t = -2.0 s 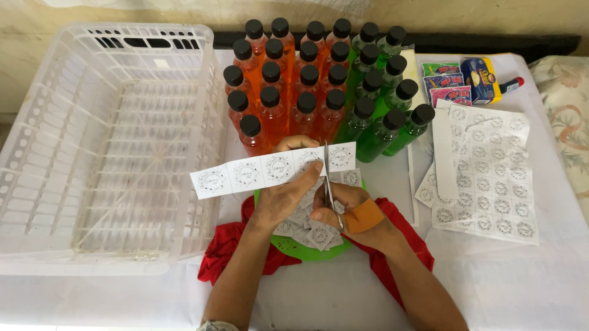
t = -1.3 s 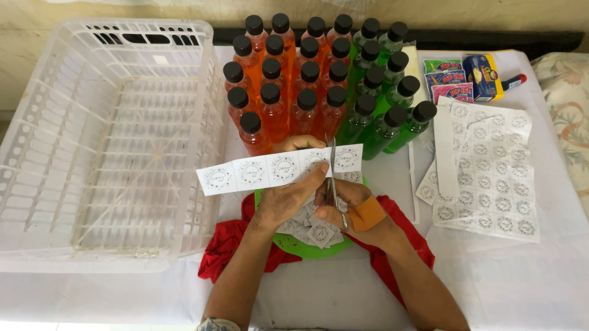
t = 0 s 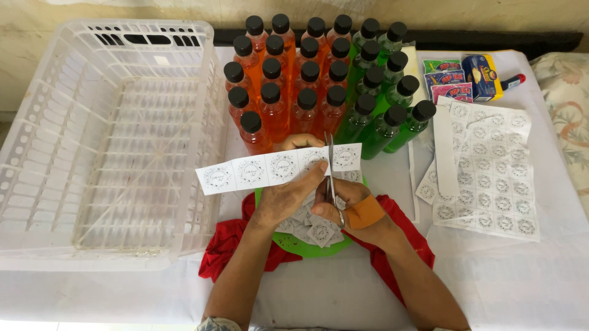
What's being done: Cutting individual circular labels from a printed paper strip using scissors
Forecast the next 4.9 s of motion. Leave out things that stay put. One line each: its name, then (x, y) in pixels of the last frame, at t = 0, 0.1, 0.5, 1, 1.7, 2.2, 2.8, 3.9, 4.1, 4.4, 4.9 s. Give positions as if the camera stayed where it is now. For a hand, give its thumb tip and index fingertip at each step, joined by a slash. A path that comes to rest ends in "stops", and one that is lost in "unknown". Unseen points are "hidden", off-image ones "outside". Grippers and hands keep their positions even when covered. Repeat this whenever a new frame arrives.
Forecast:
right hand: (315, 209)/(317, 205) (316, 209)/(320, 207) (318, 213)/(318, 189) (314, 215)/(313, 192) (316, 211)/(315, 196) (314, 210)/(316, 199) (313, 207)/(317, 202) (326, 194)/(322, 206) (318, 210)/(318, 204) (318, 208)/(317, 203) (318, 217)/(317, 200)

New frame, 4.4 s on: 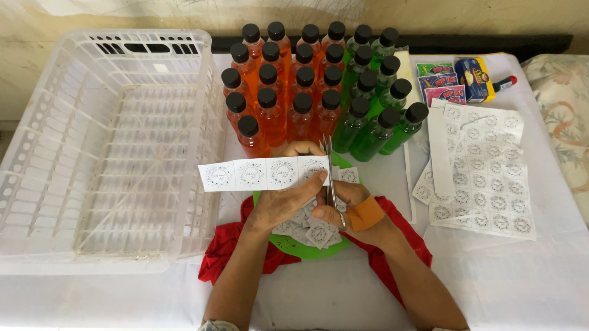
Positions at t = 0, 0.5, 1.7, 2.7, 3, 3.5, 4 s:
printed paper label strip: (265, 174) (266, 174) (265, 174) (264, 175) (264, 174) (271, 175) (296, 159)
metal scissors: (331, 184) (334, 187) (334, 188) (334, 186) (333, 184) (369, 166) (396, 154)
right hand: (315, 211)/(314, 207) (315, 220)/(314, 203) (315, 219)/(323, 212) (324, 203)/(318, 205) (316, 214)/(318, 207) (339, 184)/(333, 184) (351, 193)/(362, 165)

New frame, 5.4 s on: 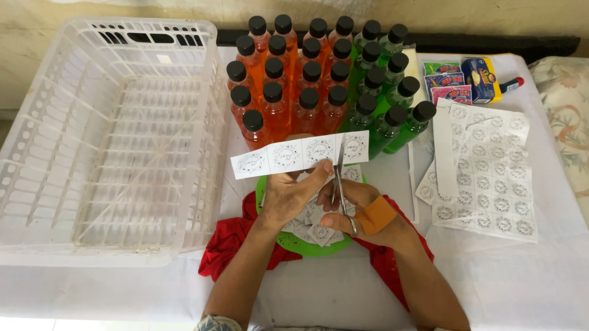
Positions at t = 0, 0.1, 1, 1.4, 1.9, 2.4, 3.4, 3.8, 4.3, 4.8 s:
left hand: (329, 171)/(331, 164) (328, 171)/(330, 162) (327, 170)/(329, 160) (323, 170)/(325, 158) (320, 169)/(323, 154) (320, 170)/(319, 149) (322, 158)/(319, 125) (326, 160)/(326, 129) stops
right hand: (319, 219)/(321, 207) (319, 218)/(321, 205) (321, 216)/(316, 202) (317, 214)/(316, 207) (327, 198)/(317, 201) (317, 207)/(319, 210) (315, 211)/(319, 207) (317, 216)/(319, 206) (319, 209)/(319, 203) (323, 203)/(319, 202)

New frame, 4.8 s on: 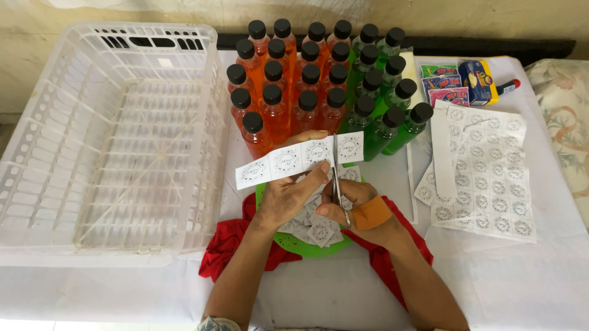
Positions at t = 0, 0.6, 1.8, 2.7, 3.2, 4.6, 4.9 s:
printed paper label strip: (300, 158) (300, 158) (304, 162) (307, 164) (305, 164) (292, 171) (277, 163)
metal scissors: (337, 181) (337, 181) (341, 178) (343, 178) (341, 177) (341, 179) (386, 169)
left hand: (326, 163)/(326, 131) (329, 169)/(327, 139) (332, 171)/(330, 142) (335, 170)/(338, 143) (328, 176)/(333, 157) (333, 177)/(340, 151) (315, 164)/(320, 137)
right hand: (323, 205)/(319, 204) (319, 212)/(320, 201) (322, 211)/(322, 200) (323, 207)/(323, 203) (322, 208)/(321, 196) (322, 205)/(324, 202) (367, 180)/(351, 180)

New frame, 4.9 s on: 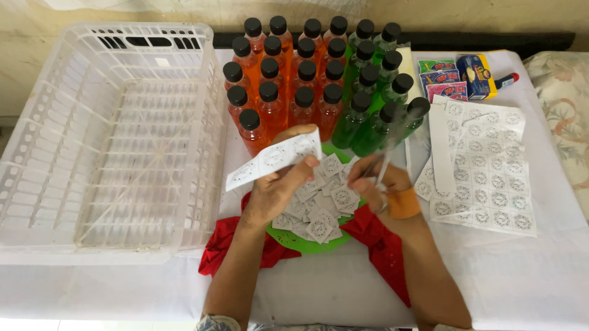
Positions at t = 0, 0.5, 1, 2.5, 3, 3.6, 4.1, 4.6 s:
printed paper label strip: (275, 158) (302, 166) (328, 143) (332, 148) (330, 149) (327, 147) (322, 148) (321, 146)
metal scissors: (384, 164) (389, 162) (426, 148) (351, 181) (345, 182) (345, 180) stops
left hand: (312, 158)/(317, 132) (322, 153)/(343, 134) (337, 158)/(339, 142) (337, 158)/(336, 135) (335, 158)/(338, 147) (334, 161)/(334, 136) (329, 158)/(329, 132) (330, 156)/(327, 130)
right hand: (365, 175)/(349, 175) (336, 170)/(353, 162) (368, 148)/(386, 149) (328, 220)/(329, 195) (326, 219)/(325, 198) (325, 219)/(324, 195) (323, 219)/(322, 201) (336, 212)/(321, 205)

